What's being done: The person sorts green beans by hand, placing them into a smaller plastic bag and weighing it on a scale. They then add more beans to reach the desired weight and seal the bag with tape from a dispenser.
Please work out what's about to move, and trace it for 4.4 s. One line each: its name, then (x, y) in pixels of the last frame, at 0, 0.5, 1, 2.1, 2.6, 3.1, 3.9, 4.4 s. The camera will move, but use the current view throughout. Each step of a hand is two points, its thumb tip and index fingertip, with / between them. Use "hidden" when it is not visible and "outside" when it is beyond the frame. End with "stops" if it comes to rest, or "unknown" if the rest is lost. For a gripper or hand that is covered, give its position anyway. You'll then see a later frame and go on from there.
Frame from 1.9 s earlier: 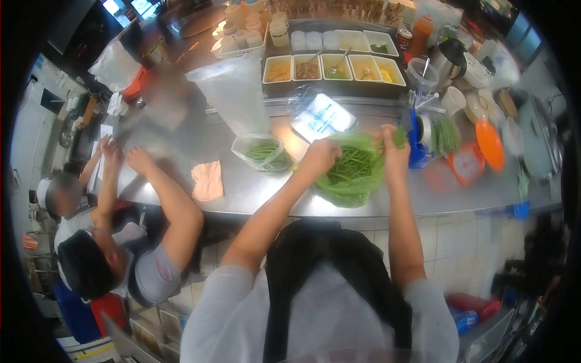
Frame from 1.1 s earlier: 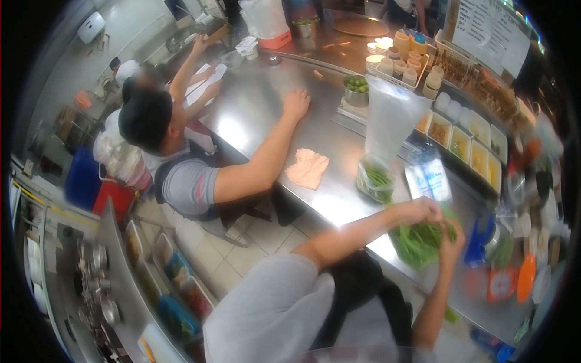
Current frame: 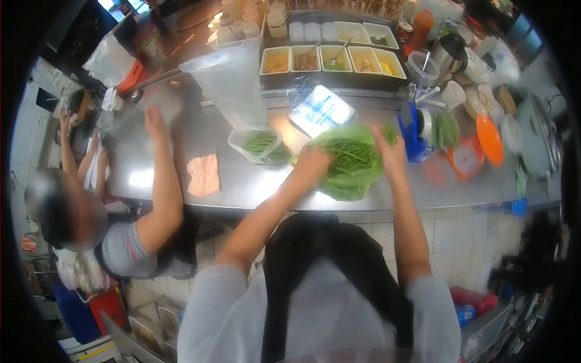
handful of green beans: (389, 135) (371, 143) (375, 139) (363, 135) (376, 149) (323, 195) (243, 149) hidden
left hand: (328, 159)/(331, 158) (333, 149)/(334, 142) (347, 154)/(344, 149) (336, 136)/(338, 139) (348, 135)/(349, 135) (234, 147)/(233, 137) (245, 160)/(244, 138) (241, 154)/(242, 143)
right hand: (371, 131)/(374, 132) (360, 146)/(365, 136) (358, 138)/(361, 135) (346, 138)/(348, 131) (379, 127)/(376, 125) (316, 174)/(315, 170) (248, 147)/(244, 142) (252, 153)/(254, 139)

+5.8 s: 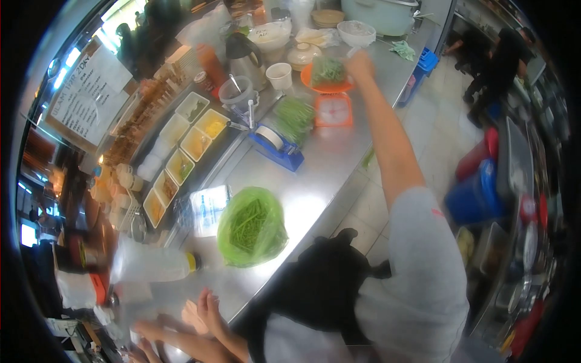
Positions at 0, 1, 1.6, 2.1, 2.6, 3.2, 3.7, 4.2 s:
small clear plastic bag of green beans: (330, 73) (330, 71) (329, 71) (331, 71) (335, 71) (318, 81) (327, 72) (282, 79)
left hand: (210, 296)/(206, 289) (215, 296)/(212, 290) (220, 293)/(217, 287) (222, 294)/(219, 288) (222, 293)/(221, 287) (221, 285)/(220, 280) (228, 297)/(225, 291) (214, 287)/(205, 277)
right hand: (343, 57)/(355, 58) (353, 58)/(359, 64) (342, 66)/(344, 70) (344, 59)/(353, 63) (361, 63)/(360, 69) (278, 172)/(266, 164) (345, 73)/(362, 71) (283, 31)/(283, 30)

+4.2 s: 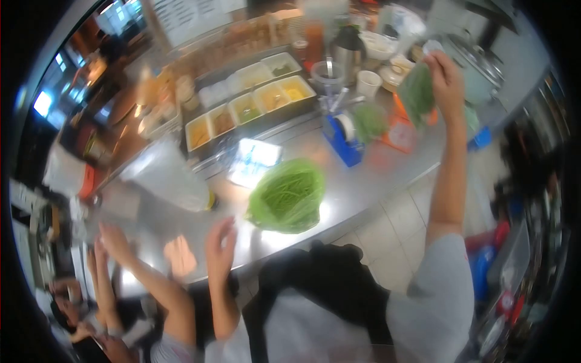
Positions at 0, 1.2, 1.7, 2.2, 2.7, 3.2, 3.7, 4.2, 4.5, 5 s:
small clear plastic bag of green beans: (418, 91) (190, 267) (197, 252) (186, 250) (217, 235) (208, 240) (211, 236) (207, 241) (218, 249) (210, 244)
left hand: (236, 232)/(231, 219) (198, 270)/(197, 264) (207, 272)/(209, 264) (182, 260)/(180, 254) (211, 239)/(213, 236) (201, 243)/(204, 241) (213, 240)/(213, 231) (203, 242)/(198, 233) (196, 235)/(206, 236) (206, 250)/(211, 250)
right hand: (431, 60)/(428, 58) (220, 229)/(216, 230) (213, 222)/(213, 210) (215, 205)/(216, 203) (237, 218)/(231, 207) (231, 208)/(232, 214) (231, 223)/(222, 219) (229, 216)/(219, 208) (224, 217)/(226, 220) (229, 226)/(224, 227)

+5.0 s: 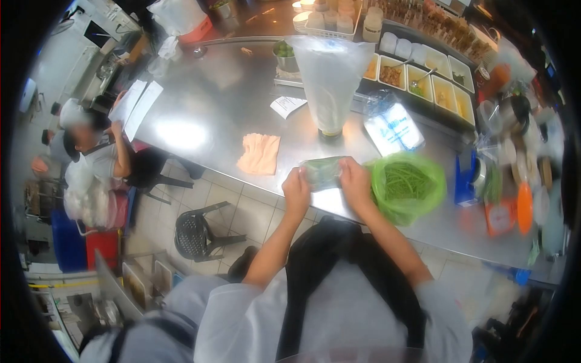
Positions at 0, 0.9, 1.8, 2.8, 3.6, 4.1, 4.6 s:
small clear plastic bag of green beans: (323, 173) (331, 178) (334, 179) (336, 176) (330, 174) (328, 176) (343, 178)
strip of clear tape: hidden hidden (476, 197) (386, 176) (337, 162) hidden hidden
left hand: (301, 172)/(305, 175) (323, 168)/(316, 161) (326, 168)/(316, 161) (324, 170)/(319, 165) (323, 169)/(319, 166) (326, 176)/(314, 167) (336, 177)/(331, 160)
right hand: (344, 169)/(339, 166) (482, 200)/(480, 200) (482, 188)/(477, 192) (389, 182)/(387, 179) (341, 156)/(341, 158) (334, 156)/(353, 141) (348, 179)/(335, 172)

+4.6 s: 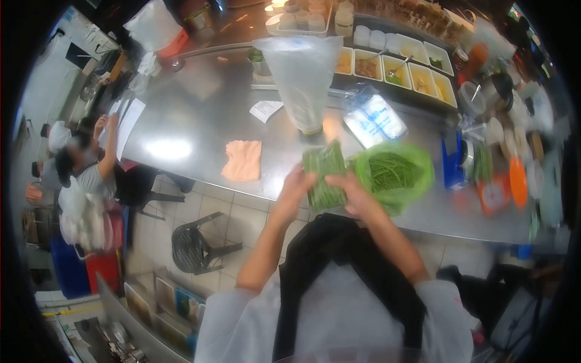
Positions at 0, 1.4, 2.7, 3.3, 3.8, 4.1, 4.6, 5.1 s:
small clear plastic bag of green beans: (325, 175) (526, 189) (519, 182) (431, 139) (333, 177) (324, 171) (317, 175) (320, 167)
left hand: (317, 175)/(312, 158) (317, 173)/(314, 160) (314, 168)/(314, 160) (411, 175)/(415, 141) (325, 189)/(313, 171) (308, 185)/(308, 170) (305, 191)/(306, 178) (313, 191)/(316, 181)
right hand: (330, 176)/(317, 170) (532, 181)/(530, 185) (519, 177)/(520, 181) (449, 135)/(420, 125) (337, 175)/(322, 177) (319, 183)/(314, 171) (311, 190)/(316, 172) (320, 184)/(334, 160)

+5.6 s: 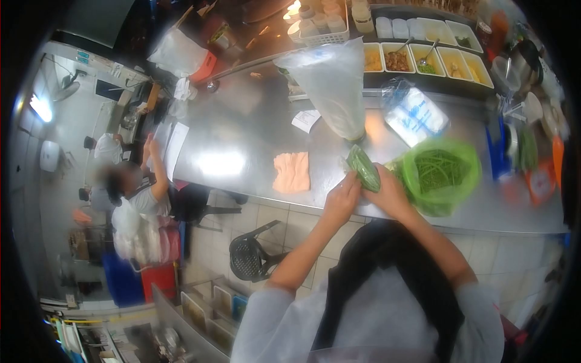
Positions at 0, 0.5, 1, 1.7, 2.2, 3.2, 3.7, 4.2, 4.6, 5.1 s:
small clear plastic bag of green beans: (364, 169) (363, 167) (352, 173) (357, 176) (354, 180) (388, 170) (464, 169) hidden (562, 161) (560, 162)
a few green beans: hidden hidden hidden hidden hidden (489, 152) (528, 165) (553, 176) hidden (485, 186)
left hand: (356, 188)/(356, 180) (355, 179)/(352, 175) (330, 164)/(331, 161) (328, 175)/(329, 174) (333, 172)/(333, 170) (364, 154)/(365, 152) (459, 88)/(468, 85) (411, 136)/(420, 135) (405, 149)/(411, 146) (426, 175)/(426, 163)
right hand: (363, 187)/(369, 170) (364, 185)/(369, 171) (366, 177)/(373, 165) (387, 155)/(385, 149) (357, 179)/(352, 172) (472, 154)/(472, 145) (482, 184)/(486, 167) unknown

